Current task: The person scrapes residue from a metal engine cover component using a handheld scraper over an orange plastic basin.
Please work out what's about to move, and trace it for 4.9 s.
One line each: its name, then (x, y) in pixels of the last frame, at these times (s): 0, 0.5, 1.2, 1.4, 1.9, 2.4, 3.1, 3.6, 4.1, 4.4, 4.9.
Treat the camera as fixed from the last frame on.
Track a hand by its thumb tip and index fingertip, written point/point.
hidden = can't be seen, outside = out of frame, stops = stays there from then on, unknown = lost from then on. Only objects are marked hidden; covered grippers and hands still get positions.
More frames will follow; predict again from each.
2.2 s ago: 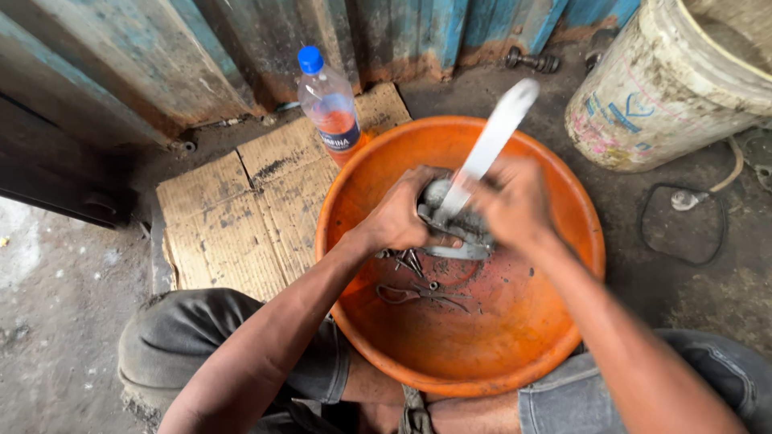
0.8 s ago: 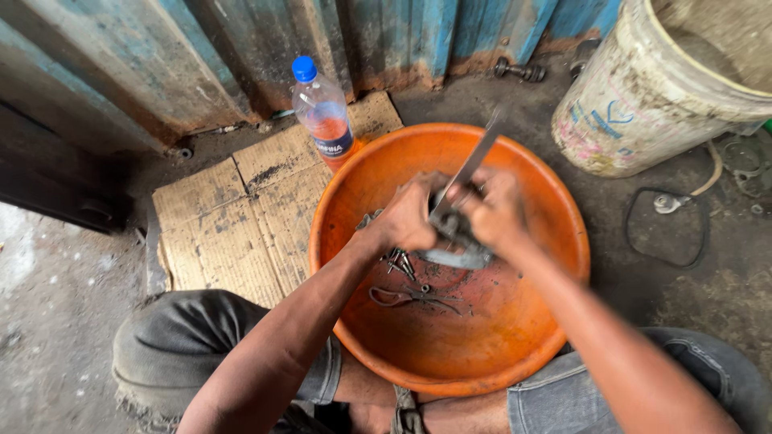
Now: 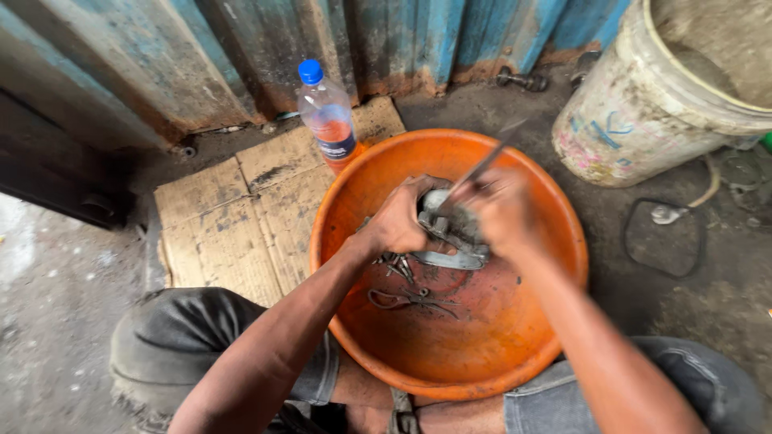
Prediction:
flat serrated metal scraper blade: (478, 171) (476, 147) (467, 174) (477, 169) (485, 164) (537, 136) (550, 122) (564, 149) (520, 184) (502, 190) (486, 198)
grey metal engine cover: (449, 230) (457, 236) (450, 237) (451, 234) (455, 230) (458, 227) (461, 227) (464, 226) (440, 222) stops
left hand: (448, 252)/(448, 194) (461, 249)/(457, 192) (465, 252)/(461, 191) (469, 254)/(463, 188) (464, 251)/(458, 188) (463, 252)/(458, 192) (473, 254)/(460, 188) (470, 228)/(466, 179) (454, 262)/(449, 191) (462, 259)/(451, 207) (462, 258)/(456, 210)
right hand: (457, 189)/(455, 191) (457, 181)/(456, 180) (448, 208)/(448, 200) (453, 203)/(455, 201) (458, 191)/(459, 193) (491, 168)/(491, 184) (507, 159)/(506, 169) (548, 180)/(539, 153) (574, 132)/(522, 181) (553, 129)/(523, 183) (518, 138)/(493, 185)

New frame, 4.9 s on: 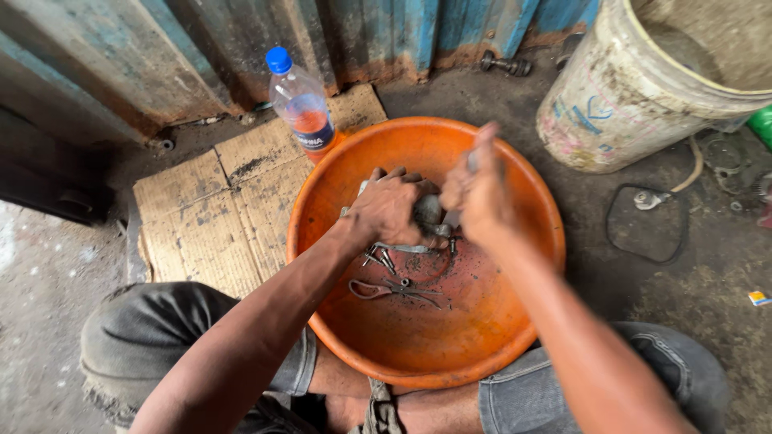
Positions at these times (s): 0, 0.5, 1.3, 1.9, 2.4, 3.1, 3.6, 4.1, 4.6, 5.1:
flat serrated metal scraper blade: (464, 189) (470, 191) (466, 202) (492, 179) (473, 184) (449, 210) (467, 200) (493, 175) (444, 198) (460, 185)
left hand: (441, 250)/(435, 201) (443, 250)/(438, 202) (438, 254)/(434, 200) (434, 256)/(430, 200) (433, 256)/(429, 200) (424, 244)/(424, 198) (420, 244)/(427, 200) (400, 237)/(420, 183) (408, 242)/(427, 199) (405, 249)/(430, 206)
right hand: (496, 127)/(472, 176) (511, 127)/(485, 177) (500, 133)/(480, 189) (537, 117)/(509, 169) (515, 123)/(487, 173) (459, 147)/(450, 195) (519, 136)/(489, 187) (567, 114)/(519, 163) (485, 123)/(461, 177) (497, 111)/(477, 165)

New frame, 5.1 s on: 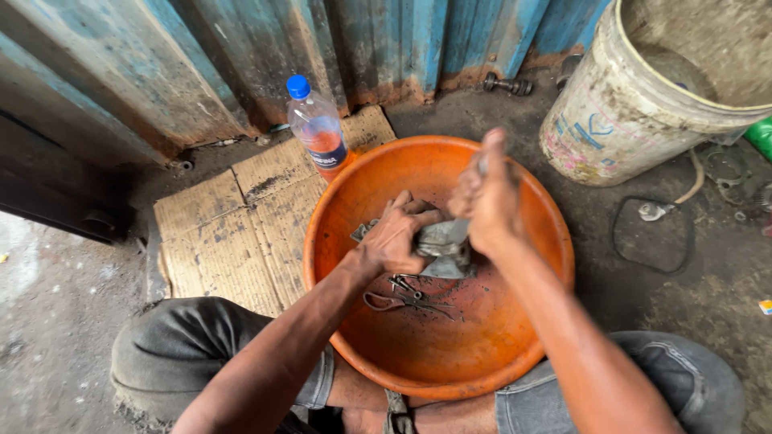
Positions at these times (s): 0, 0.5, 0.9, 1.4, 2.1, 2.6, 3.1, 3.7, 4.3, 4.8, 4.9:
flat serrated metal scraper blade: (470, 199) (468, 208) (481, 189) (494, 177) (479, 202) (482, 205) (472, 202) (493, 192) (499, 178) (490, 186) (508, 174)
grey metal engine cover: (438, 244) (433, 235) (438, 230) (452, 243) (451, 242) (448, 237) (446, 243) (443, 238) (445, 241) (456, 235) (455, 238)
left hand: (418, 261)/(441, 220) (418, 248)/(437, 201) (416, 247)/(435, 193) (466, 270)/(451, 210) (460, 264)/(449, 200) (453, 258)/(447, 204) (455, 262)/(449, 205) (445, 264)/(441, 202) (451, 259)/(446, 206) (466, 265)/(447, 202) (474, 262)/(455, 202)
right hand: (504, 130)/(486, 180) (513, 145)/(485, 196) (530, 128)/(495, 168) (525, 121)/(497, 157) (498, 141)/(477, 182) (494, 152)/(478, 186) (487, 147)/(469, 182) (530, 142)/(500, 179) (493, 140)/(492, 163) (471, 153)/(489, 161) (487, 140)/(500, 163)

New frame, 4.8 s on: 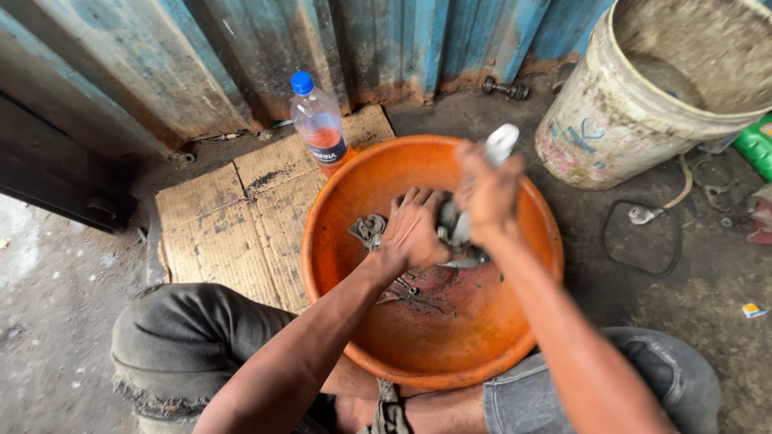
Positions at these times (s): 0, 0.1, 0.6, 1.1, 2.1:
flat serrated metal scraper blade: (482, 183) (500, 171) (501, 182) (484, 196) (498, 188)
grey metal engine cover: (449, 231) (448, 233) (450, 234) (448, 231) (417, 243)
left hand: (458, 261)/(442, 198) (466, 257)/(449, 199) (466, 263)/(446, 201) (461, 255)/(444, 193) (416, 237)/(406, 198)
right hand: (465, 151)/(482, 159) (481, 138)/(492, 161) (481, 154)/(499, 163) (460, 171)/(477, 183) (560, 136)/(507, 174)

